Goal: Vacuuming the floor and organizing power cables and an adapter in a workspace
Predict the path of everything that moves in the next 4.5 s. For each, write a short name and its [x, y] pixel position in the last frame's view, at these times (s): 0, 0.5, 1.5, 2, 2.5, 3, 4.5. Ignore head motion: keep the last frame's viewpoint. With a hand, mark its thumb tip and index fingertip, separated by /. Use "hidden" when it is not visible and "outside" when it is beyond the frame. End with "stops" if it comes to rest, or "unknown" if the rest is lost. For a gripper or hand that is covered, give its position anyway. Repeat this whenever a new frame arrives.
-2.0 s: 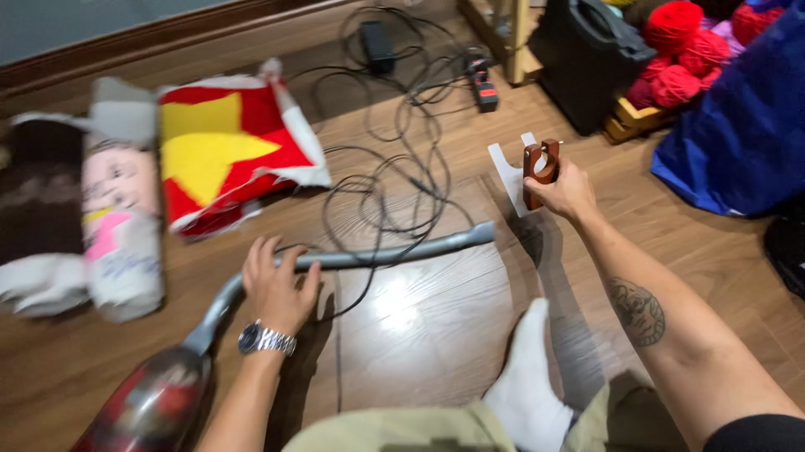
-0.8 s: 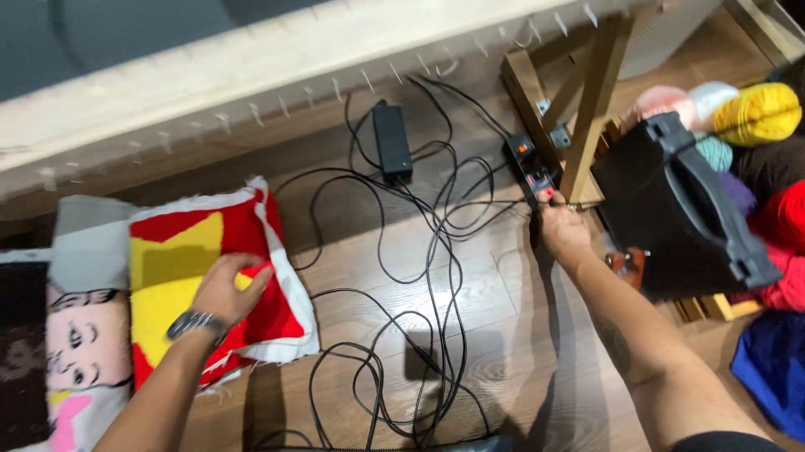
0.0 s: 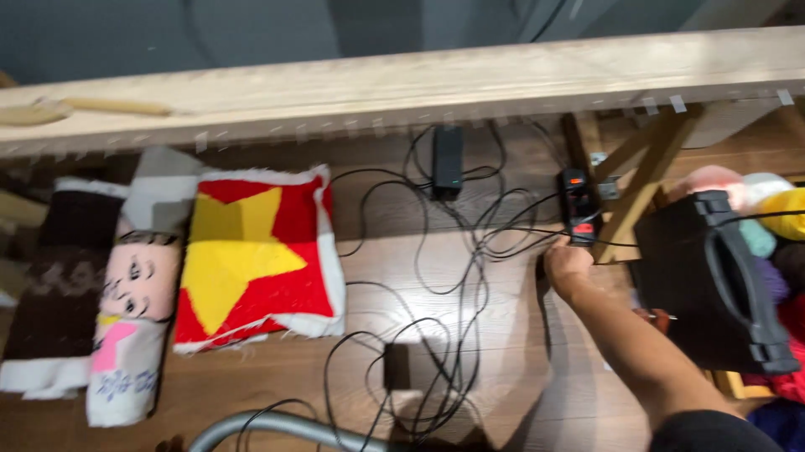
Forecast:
red handheld vacuum with grey hose: outside outside outside outside outside outside [258, 451]
right hand: [556, 255]/[562, 254] outside/[410, 439] [434, 396]/[427, 358] outside [472, 414]/[470, 401] [561, 330]/[566, 333] [449, 312]/[457, 311]

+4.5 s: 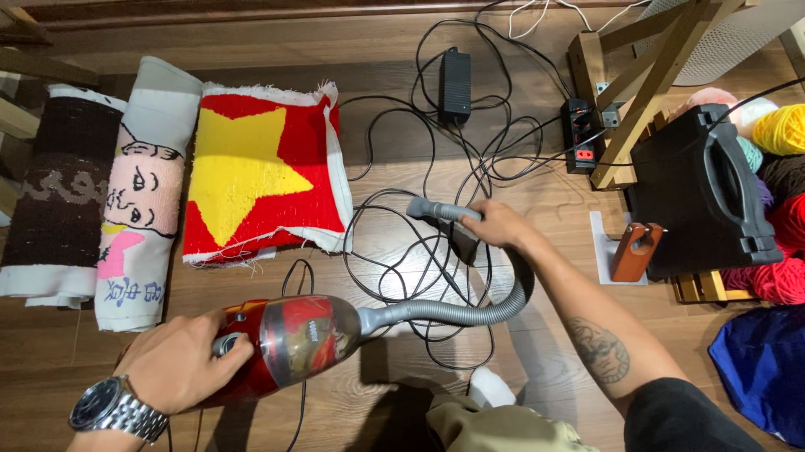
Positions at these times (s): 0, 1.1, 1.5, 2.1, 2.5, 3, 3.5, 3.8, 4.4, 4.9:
red handheld vacuum with grey hose: [279, 345] [281, 317] [281, 309] [284, 283] [284, 281] [263, 284] [230, 314] [178, 383] [184, 437] [179, 417]
left hand: [244, 340]/[212, 353] [257, 297]/[235, 316] [235, 296]/[220, 313] [241, 274]/[225, 290] [244, 275]/[226, 288] [227, 285]/[208, 302] [178, 304]/[173, 323] [132, 433]/[122, 438] outside [117, 451]/outside
right hand: [465, 218]/[471, 221] [425, 155]/[423, 155] [453, 80]/[461, 89] [440, 70]/[451, 79] [435, 63]/[438, 71] [394, 46]/[415, 67] [388, 81]/[393, 91] [390, 80]/[388, 86] [314, 177]/[321, 183] [285, 184]/[282, 182]

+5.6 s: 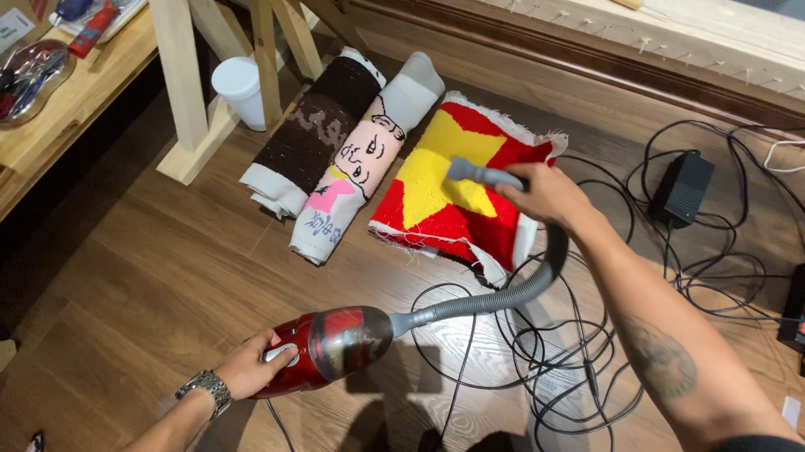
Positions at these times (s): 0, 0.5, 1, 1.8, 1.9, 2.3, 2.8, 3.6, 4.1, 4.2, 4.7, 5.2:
red handheld vacuum with grey hose: [321, 349] [307, 341] [296, 357] [152, 396] [127, 409] [93, 395] [87, 393] [60, 391] hidden hidden hidden hidden
black power strip with red sockets: [795, 314] [795, 314] [795, 314] [795, 314] [795, 314] [795, 314] [795, 314] [795, 314] [795, 314] [795, 314] [801, 285] [767, 289]
left hand: [290, 348]/[278, 356] [289, 349]/[279, 354] [275, 368]/[265, 366] [143, 402]/[140, 406] [123, 409]/[124, 415] [101, 405]/[104, 411] [49, 425]/[60, 435] [186, 283]/[131, 263] [576, 275]/[573, 260] [610, 291]/[604, 278] [602, 291]/[595, 287] [621, 305]/[612, 301]
right hand: [500, 191]/[505, 186] [421, 199]/[416, 190] [392, 271]/[407, 266] [306, 281]/[323, 279] [288, 263]/[296, 260] [279, 203]/[287, 194] [192, 167]/[195, 132] [536, 204]/[535, 192] [782, 321]/[770, 317] outside outside outside

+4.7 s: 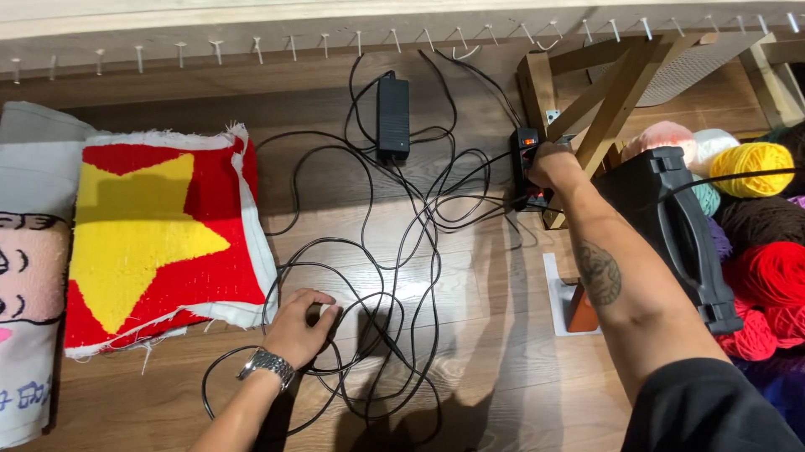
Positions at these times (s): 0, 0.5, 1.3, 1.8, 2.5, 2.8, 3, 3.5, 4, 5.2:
black power strip with red sockets: [527, 167] [491, 198] [496, 200] [498, 201] [502, 215] stops
left hand: [335, 309]/[333, 304] [357, 314]/[355, 309] [377, 326]/[375, 320] [382, 367]/[374, 342] [316, 376]/[315, 354] [458, 341]/[424, 260] [525, 323]/[522, 298] outside outside [410, 269]/[414, 275]
right hand: [530, 172]/[547, 166] [508, 178]/[512, 193] [511, 211]/[507, 200] [519, 201]/[515, 190] outside outside outside [514, 261]/[507, 290] [413, 361]/[421, 353] [503, 289]/[500, 280]

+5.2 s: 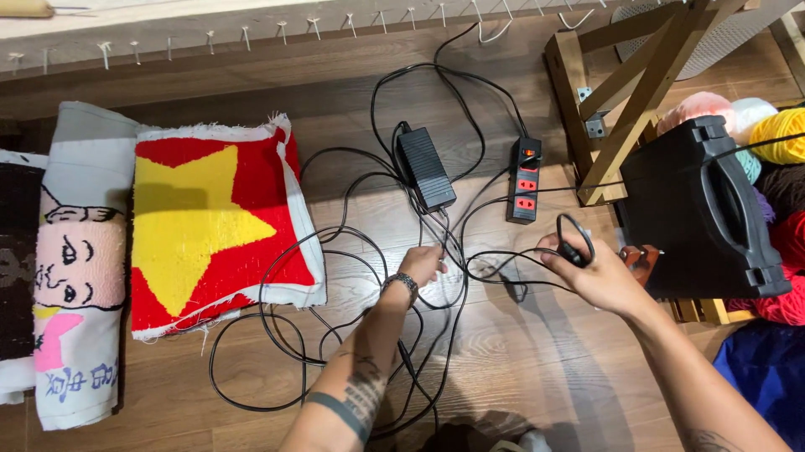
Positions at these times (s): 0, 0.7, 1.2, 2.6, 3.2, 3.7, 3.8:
left hand: [439, 250]/[443, 257] [398, 236]/[399, 239] [411, 290]/[409, 282] unknown
right hand: [544, 260]/[539, 251] [549, 249]/[548, 237] [413, 208]/[434, 220] unknown

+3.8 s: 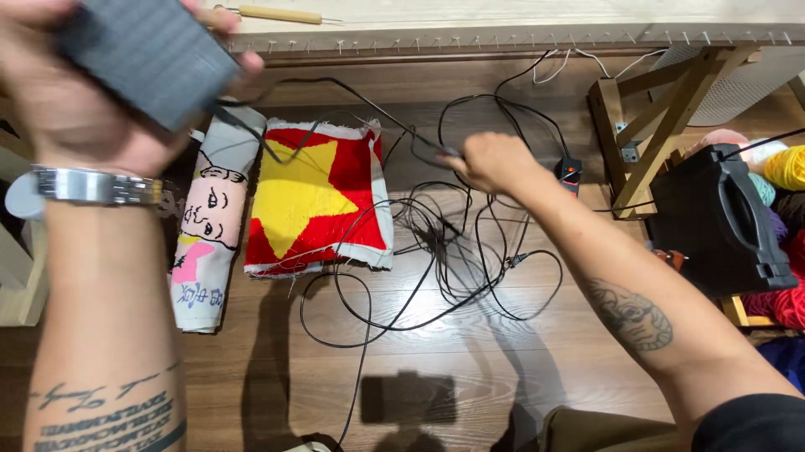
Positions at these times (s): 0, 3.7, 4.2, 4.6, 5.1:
black power adapter with cable: [148, 56] hidden outside outside [209, 60]
right hand: [445, 157]/[481, 171] [463, 217]/[460, 196] [382, 256]/[385, 241] [436, 146]/[439, 151] [585, 79]/[568, 70]

